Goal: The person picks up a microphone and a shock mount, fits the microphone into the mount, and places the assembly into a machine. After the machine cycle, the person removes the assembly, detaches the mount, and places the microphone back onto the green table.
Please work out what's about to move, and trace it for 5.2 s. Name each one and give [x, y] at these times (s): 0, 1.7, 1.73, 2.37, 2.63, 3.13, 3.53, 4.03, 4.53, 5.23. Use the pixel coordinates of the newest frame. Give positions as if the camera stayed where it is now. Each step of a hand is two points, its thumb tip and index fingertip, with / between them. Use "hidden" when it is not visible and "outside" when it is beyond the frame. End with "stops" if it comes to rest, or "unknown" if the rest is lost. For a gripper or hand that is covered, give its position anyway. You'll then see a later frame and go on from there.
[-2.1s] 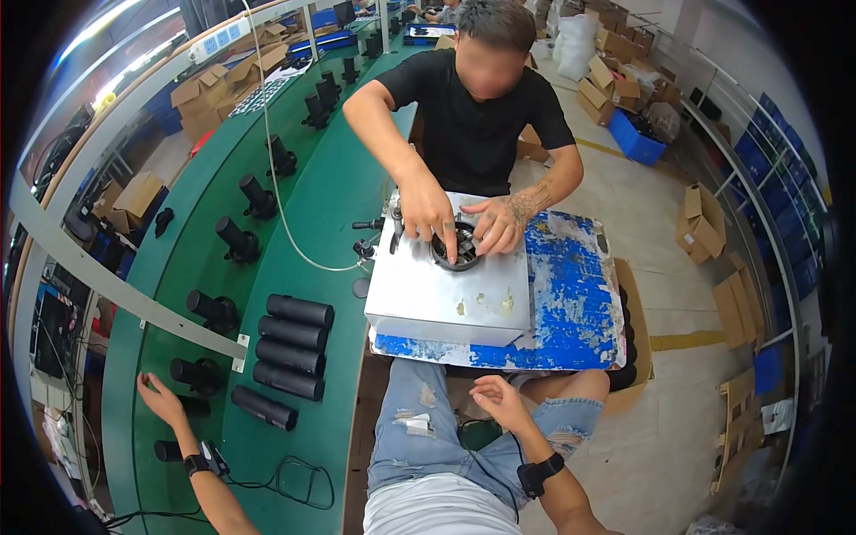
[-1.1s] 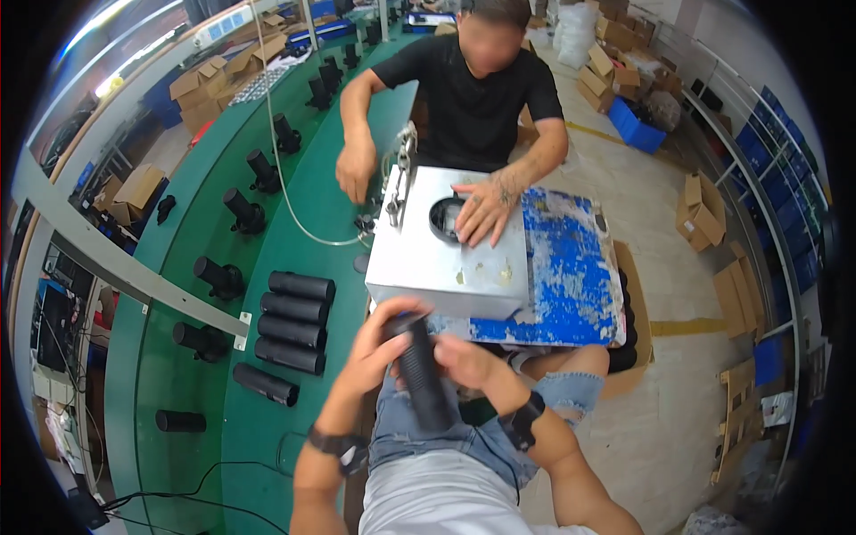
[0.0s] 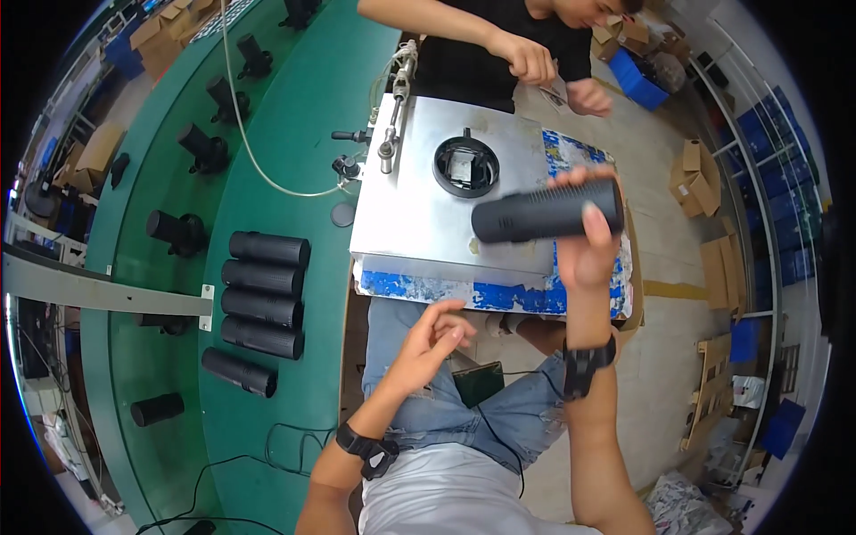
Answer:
black cylindrical microphone: [548, 211] [498, 145] [520, 129] [218, 351] [153, 374] [165, 316] [165, 293] stops
black cylindrical microphone: [158, 409] [158, 409] [158, 409] [158, 409] [158, 409] [158, 409] [154, 362] [147, 381] [469, 378] [558, 320]
black ring shock mount: [465, 166] [474, 161] [484, 141] [259, 357] [174, 366] [184, 319] [183, 297] stops
left hand: [457, 326]/[467, 303] [330, 152]/[320, 138] [325, 153]/[314, 137] [235, 362]/[190, 342] [147, 369]/[137, 379] [155, 311]/[137, 324] [138, 355]/[125, 360] [134, 382]/[112, 389] [473, 387]/[458, 314] [502, 381]/[493, 313]
right hand: [589, 214]/[595, 172] [479, 125]/[511, 102] [508, 106]/[544, 84] [483, 344]/[474, 311] [494, 334]/[488, 320] [485, 339]/[480, 329] [480, 339]/[476, 330] [482, 341]/[478, 331] [490, 388]/[447, 356] [622, 351]/[604, 272]

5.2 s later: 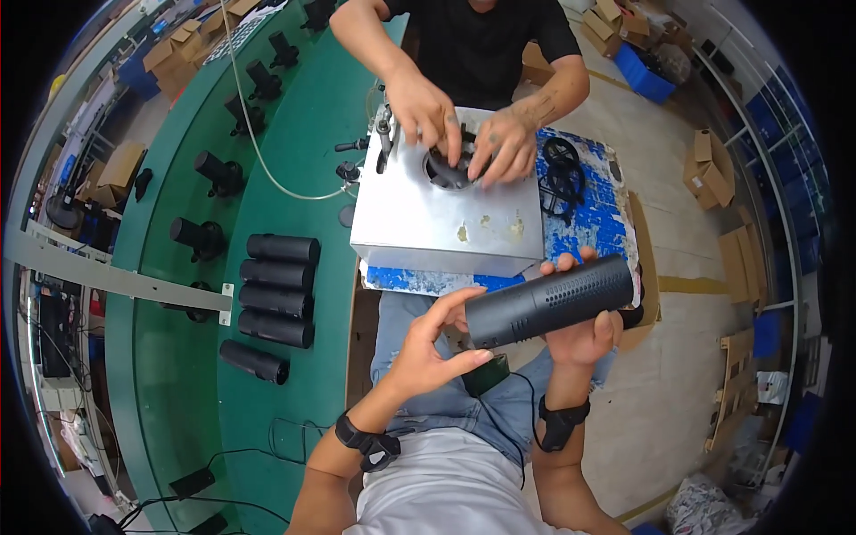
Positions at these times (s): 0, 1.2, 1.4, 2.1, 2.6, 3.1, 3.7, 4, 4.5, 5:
black cylindrical microphone: [548, 302] [550, 295] [550, 280] [552, 277] [552, 268] [497, 153] [487, 159] [480, 160] [548, 88] [255, 342]
black ring shock mount: [452, 166] [452, 166] [452, 166] [452, 166] [452, 166] [452, 166] [452, 166] [452, 166] [475, 91] [268, 356]
left hand: [489, 360]/[478, 294] [484, 322]/[474, 251] [486, 314]/[477, 249] [476, 312]/[450, 249] [474, 308]/[452, 249] [451, 311]/[452, 292] [420, 277]/[424, 263] [341, 133]/[335, 128] [321, 173]/[317, 163] [289, 353]/[259, 340]
right hand: [606, 325]/[585, 248] [589, 336]/[590, 253] [580, 311]/[580, 225] [605, 268]/[589, 196] [611, 254]/[579, 188] [475, 120]/[487, 98] [450, 140]/[462, 122] [442, 138]/[460, 133] [518, 24]/[515, 39] [369, 380]/[353, 324]

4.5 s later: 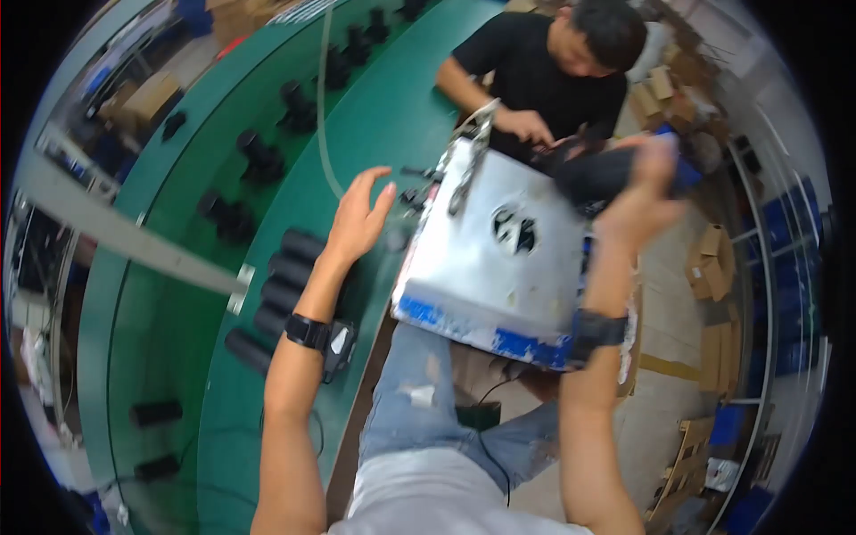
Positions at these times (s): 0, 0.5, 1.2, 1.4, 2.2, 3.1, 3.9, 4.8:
black cylindrical microphone: [615, 174] [278, 340] [167, 354] [188, 280] stops
black cylindrical microphone: [156, 413] [156, 413] [156, 413] [156, 413] [315, 437] [546, 388] [549, 368] [525, 218]
black ring shock mount: [572, 171] [287, 362] [185, 363] [196, 331] stops
left hand: [391, 189]/[384, 174] [311, 363]/[278, 340] [141, 331]/[131, 337] [119, 352]/[106, 355] [282, 420]/[283, 380] [491, 416]/[504, 376] [486, 363]/[513, 358] [407, 172]/[407, 168]
right hand: [645, 141]/[631, 146] [399, 411]/[397, 356] [450, 386]/[451, 368] [469, 378]/[472, 361] [478, 394]/[471, 369] [611, 397]/[582, 347] [601, 393]/[606, 332] [510, 205]/[538, 196]

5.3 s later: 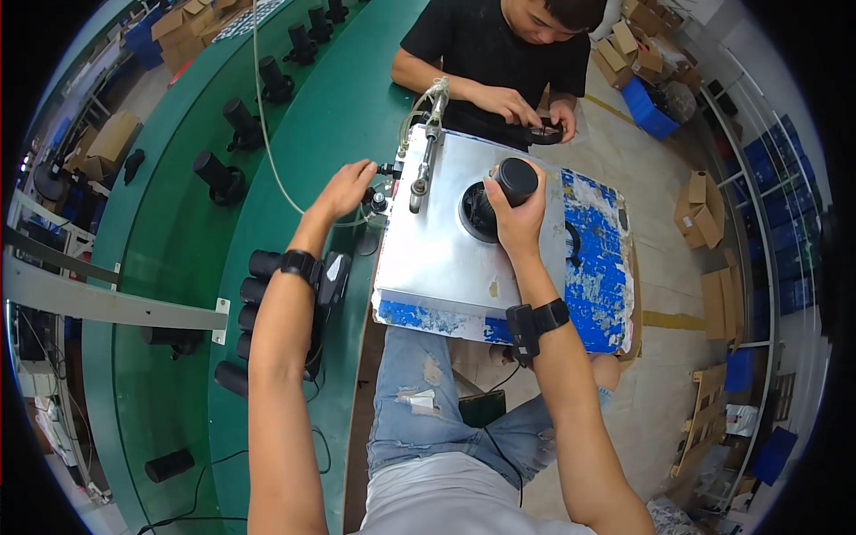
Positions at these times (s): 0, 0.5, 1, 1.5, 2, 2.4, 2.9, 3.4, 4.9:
black cylindrical microphone: [504, 191] [447, 350] [179, 366] [173, 349] stops
black cylindrical microphone: [170, 465] [170, 465] [170, 465] [170, 465] [191, 450] [356, 434] [535, 349] [557, 372] [558, 373]
black ring shock mount: [487, 211] [436, 363] [201, 370] [191, 344] stops
left hand: [375, 167]/[369, 169] [451, 387]/[425, 332] [181, 367]/[163, 378] [141, 395]/[126, 400] [168, 435]/[164, 440] [343, 383]/[344, 354] [489, 408]/[481, 346] [501, 414]/[503, 359] [535, 419]/[560, 381]
right hand: [493, 182]/[518, 166] [419, 413]/[421, 330] [475, 368]/[474, 349] [489, 360]/[487, 346] [488, 362]/[485, 349] [431, 363]/[394, 356] [586, 329]/[530, 293] [624, 372]/[602, 318] [604, 335]/[564, 327]

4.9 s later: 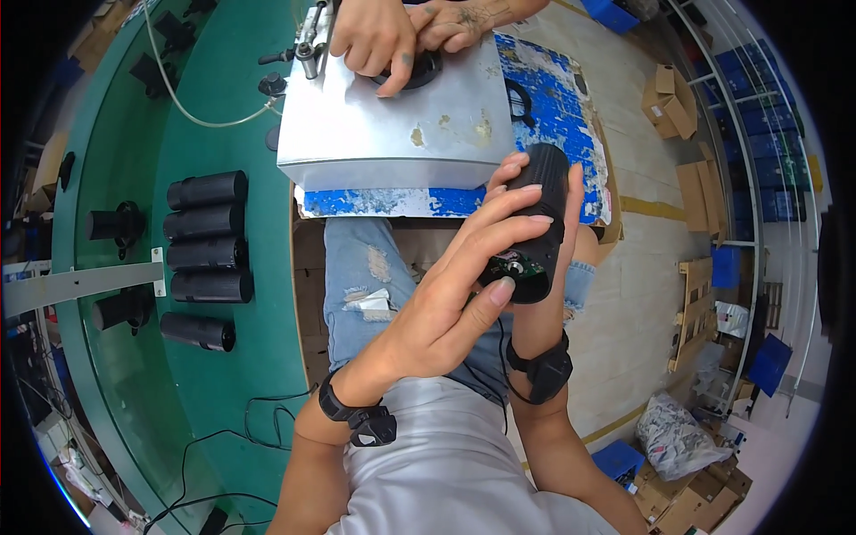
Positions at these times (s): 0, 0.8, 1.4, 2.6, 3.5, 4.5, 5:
black cylindrical microphone: [531, 221] [473, 122] [427, 32] [425, 42] [171, 323] [141, 353] [141, 353]
black ring shock mount: [408, 64] [408, 64] [408, 64] [408, 64] [198, 325] [157, 336] [157, 336]
black valve lever: [269, 59] [269, 59] [269, 59] [288, 66] [276, 66] stops
left hand: [509, 288]/[535, 224] [396, 162]/[415, 128] [386, 205]/[398, 185] [276, 60]/[273, 66] [188, 328]/[171, 329] [135, 440]/[130, 453] [167, 468]/[157, 488]
right hand: [585, 173]/[527, 164] [570, 160]/[542, 26] [429, 34]/outside [400, 35]/[412, 25] [361, 303]/[356, 266] [382, 285]/[379, 271] [406, 247]/[403, 247]

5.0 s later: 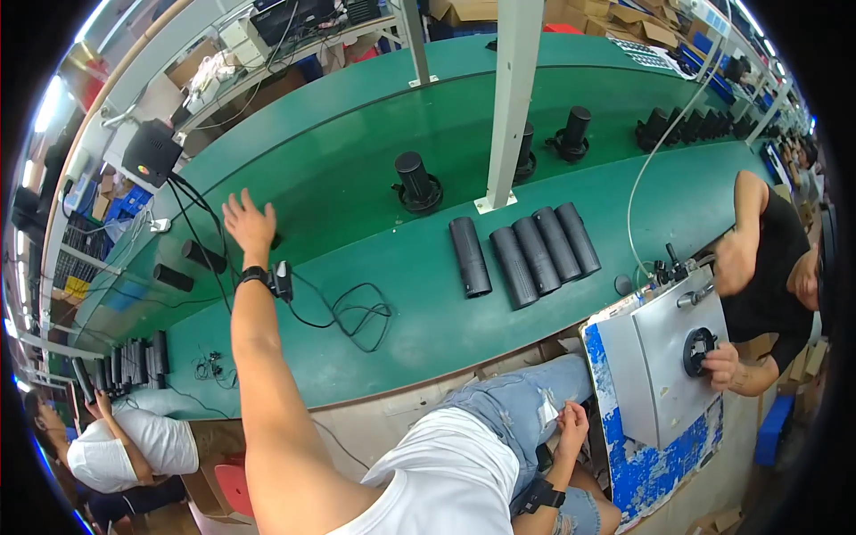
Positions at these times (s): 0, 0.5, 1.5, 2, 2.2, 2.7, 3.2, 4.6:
black cylindrical microphone: [272, 241] [315, 224] [647, 444] [720, 381] [711, 354] [703, 356] [704, 348] [673, 447]
black ring shock mount: [700, 352] [700, 352] [700, 352] [700, 352] [700, 352] [700, 352] [700, 352] [639, 441]
black valve lever: [671, 253] [671, 253] [671, 253] [671, 253] [671, 253] [670, 255] [668, 258] [732, 356]
left hand: [267, 204]/[240, 189] [283, 190]/[269, 179] [619, 448]/[638, 423] [607, 399]/[608, 407] [593, 393]/[595, 400] [684, 261]/[681, 254] [672, 252]/[664, 237] [638, 400]/[653, 427]
right hand: [568, 407]/[565, 404] [554, 400]/[554, 397] [679, 469]/[686, 426] [746, 375]/[753, 367] [723, 337]/[733, 334] [715, 334]/[724, 340] [714, 329]/[725, 339] [708, 496]/[732, 422]

